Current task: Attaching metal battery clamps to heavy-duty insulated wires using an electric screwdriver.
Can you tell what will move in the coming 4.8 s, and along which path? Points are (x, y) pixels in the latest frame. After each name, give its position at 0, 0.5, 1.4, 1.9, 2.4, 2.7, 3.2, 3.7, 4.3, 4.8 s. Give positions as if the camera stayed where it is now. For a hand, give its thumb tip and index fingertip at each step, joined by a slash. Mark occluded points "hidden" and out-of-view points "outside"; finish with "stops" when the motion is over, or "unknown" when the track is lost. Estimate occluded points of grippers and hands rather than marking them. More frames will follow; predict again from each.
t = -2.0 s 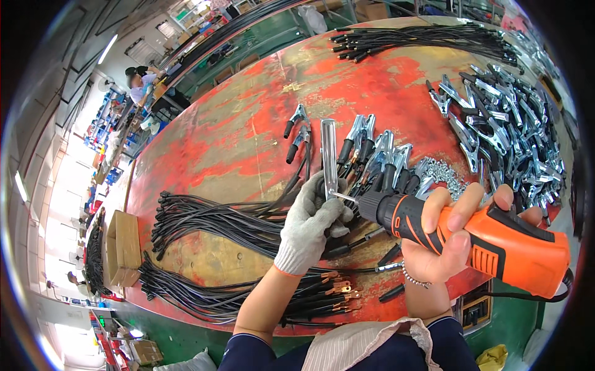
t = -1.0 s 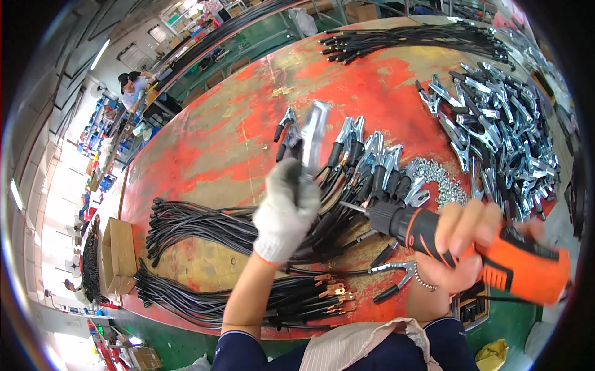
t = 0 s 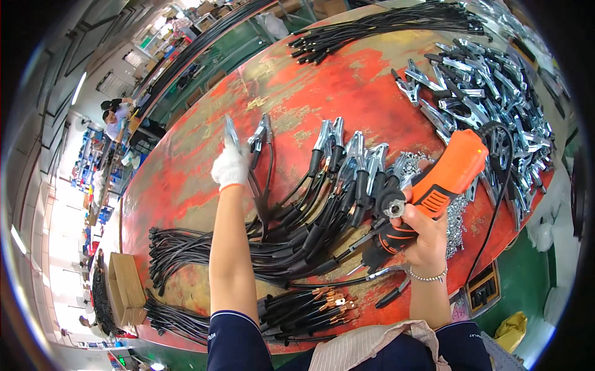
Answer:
orange electric screwdriver: (435, 193) (447, 198) (462, 210) (339, 193) (337, 191) (435, 209) (448, 260) (439, 275) (440, 286) (355, 192)
small black round socket tool: (393, 204) (406, 206) (411, 226) (296, 217) hidden hidden hidden hidden hidden hidden
metal battery clamp with black cable: (232, 137) (264, 141) stops
metal battery clamp with black cable: (320, 146) (325, 142) (317, 138) (270, 203) (276, 203) (278, 192) (291, 185) (299, 182) (327, 174) (328, 209)
left hand: (243, 144)/(222, 135) (319, 186)/(317, 168) (312, 178)/(309, 173) (290, 244)/(292, 215) (298, 249)/(300, 211) (305, 232)/(292, 194) (312, 224)/(304, 194) (318, 224)/(311, 197) (325, 215)/(318, 191) (308, 236)/(291, 209)
right hand: (404, 209)/(419, 172) (419, 211)/(433, 172) (422, 234)/(444, 181) (305, 222)/(318, 180) (304, 225)/(311, 184) (374, 217)/(413, 168) (450, 268)/(536, 216) (410, 289)/(534, 262) (371, 284)/(510, 280) (319, 226)/(332, 197)

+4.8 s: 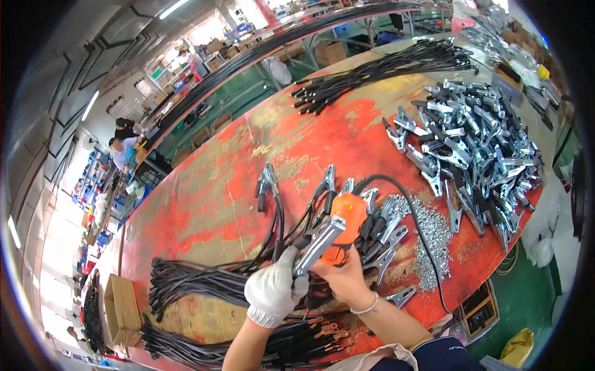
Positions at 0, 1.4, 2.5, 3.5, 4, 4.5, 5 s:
orange electric screwdriver: (342, 232) (425, 231) (342, 227) (387, 242) (387, 255) (384, 260) (370, 276)
small black round socket tool: hidden (386, 246) (304, 239) hidden hidden hidden hidden
metal battery clamp with black cable: (319, 246) (267, 187) hidden hidden hidden hidden hidden
metal battery clamp with black cable: (327, 188) (297, 185) (275, 220) (286, 224) (289, 219) (277, 219) (292, 218)
left hand: (302, 269)/(289, 246) (295, 204)/(298, 202) (285, 252)/(288, 245) (294, 254)/(292, 236) (296, 248)/(296, 234) (292, 246)/(283, 231) (298, 246)/(288, 231)
right hand: (312, 260)/(323, 236) (397, 247)/(413, 216) (315, 238)/(329, 217) (345, 242)/(383, 206) (363, 249)/(445, 207) (359, 247)/(445, 218) (333, 263)/(389, 233)

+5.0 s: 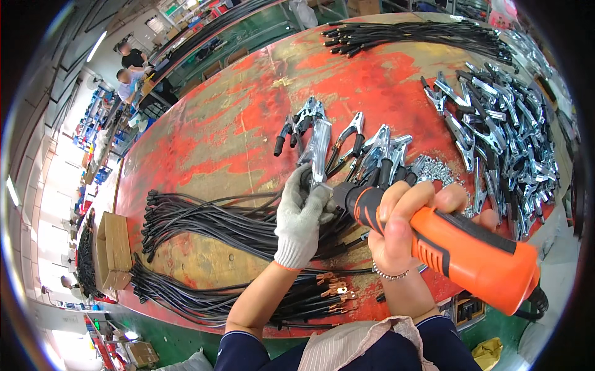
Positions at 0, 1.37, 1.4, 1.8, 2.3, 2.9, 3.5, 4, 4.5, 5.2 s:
orange electric screwdriver: (442, 241) (449, 197) (452, 197) (455, 204) (450, 219) (377, 183) (375, 178) (477, 250) (469, 248) (471, 277)
small black round socket tool: hidden (425, 204) (428, 204) (426, 211) (417, 206) (326, 197) hidden hidden hidden hidden
metal battery clamp with black cable: (319, 153) (310, 108) (310, 108) hidden hidden hidden hidden hidden hidden hidden
metal battery clamp with black cable: (353, 134) (353, 134) (353, 134) (338, 115) (382, 205) (300, 167) (328, 167) (312, 163) (317, 160) (355, 165)
left hand: (322, 188)/(309, 169) (322, 126)/(314, 118) (330, 138)/(320, 132) (330, 151)/(328, 148) (355, 234)/(361, 214) (307, 218)/(309, 196) (327, 224)/(324, 191) (331, 204)/(323, 177) (331, 204)/(322, 181) (352, 205)/(342, 182)
right hand: (396, 216)/(469, 191) (436, 204)/(427, 182) (438, 205)/(429, 185) (437, 217)/(445, 176) (428, 220)/(449, 185) (340, 200)/(356, 166) (333, 204)/(347, 170) (502, 259)/(533, 216) (467, 264)/(539, 227) (413, 269)/(520, 269)

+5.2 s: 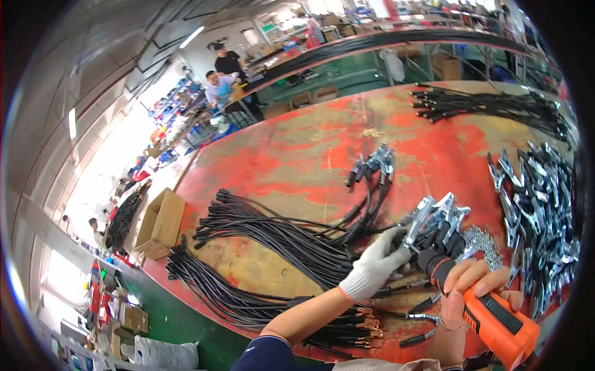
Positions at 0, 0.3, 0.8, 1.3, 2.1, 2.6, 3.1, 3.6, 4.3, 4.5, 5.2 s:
orange electric screwdriver: (482, 306) (494, 301) (435, 249) (474, 266) (501, 278) (500, 284) (497, 285) (499, 283) (483, 294) (491, 289) (442, 252)
small black round socket tool: hidden hidden hidden (455, 250) (495, 262) (493, 266) (488, 269) (484, 267) (461, 279) (476, 270) (403, 254)
metal battery clamp with black cable: (418, 223) (423, 225) (425, 243) (363, 146) hidden hidden hidden hidden hidden hidden hidden
metal battery clamp with black cable: hidden hidden (428, 208) (428, 208) (422, 195) (400, 168) (391, 166) (391, 166) hidden hidden hidden
metal battery clamp with black cable: hidden hidden hidden hidden hidden (436, 203) (423, 199) (427, 192) (424, 185) stops
metal battery clamp with black cable: hidden hidden hidden hidden hidden hidden hidden hidden (443, 267) (451, 264) (390, 217)
left hand: (409, 253)/(405, 234) (404, 252)/(399, 226) (394, 262)/(395, 236) (391, 188)/(383, 157) (405, 204)/(398, 202) (388, 181)/(382, 181) (406, 208)/(402, 205) (402, 201)/(400, 197) (427, 280)/(426, 268) (422, 290)/(423, 276) (385, 257)/(386, 243)
right hand: (443, 298)/(516, 302) (489, 310)/(510, 285) (409, 260)/(425, 244) (465, 259)/(483, 243) (500, 274)/(504, 263) (497, 280)/(506, 264) (496, 281)/(502, 266) (484, 280)/(503, 261) (468, 293)/(493, 268) (477, 288)/(494, 267) (411, 262)/(432, 238)

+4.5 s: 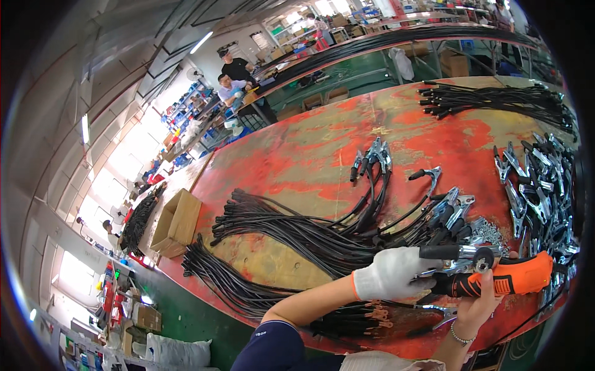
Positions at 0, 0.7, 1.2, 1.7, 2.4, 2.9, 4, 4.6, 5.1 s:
orange electric screwdriver: (497, 279) (448, 241) (444, 234) (501, 286) (494, 295) (500, 286) (485, 255) (504, 261) (506, 263)
small black round socket tool: (482, 260) (410, 242) hidden hidden hidden hidden (466, 238) (482, 249) (492, 248)
metal battery clamp with black cable: (428, 176) (428, 176) (428, 176) (428, 176) (428, 176) (428, 176) (428, 176) (407, 143) (400, 132)
metal battery clamp with black cable: (457, 252) (396, 205) (410, 219) (411, 208) (414, 206) (423, 212) (355, 117) hidden hidden
left hand: (429, 278)/(430, 264) (391, 243)/(393, 231) (397, 257)/(402, 231) (409, 248)/(408, 221) (414, 245)/(408, 219) (416, 246)/(408, 218) (369, 138)/(355, 130) (404, 167)/(400, 165) (401, 159)/(397, 154)
right hand: (483, 277)/(501, 257) (417, 250)/(439, 226) (407, 248)/(428, 220) (489, 292)/(540, 271) (490, 289)/(542, 294) (474, 296)/(549, 290) (471, 248)/(488, 232) (491, 254)/(507, 239) (497, 256)/(512, 242)

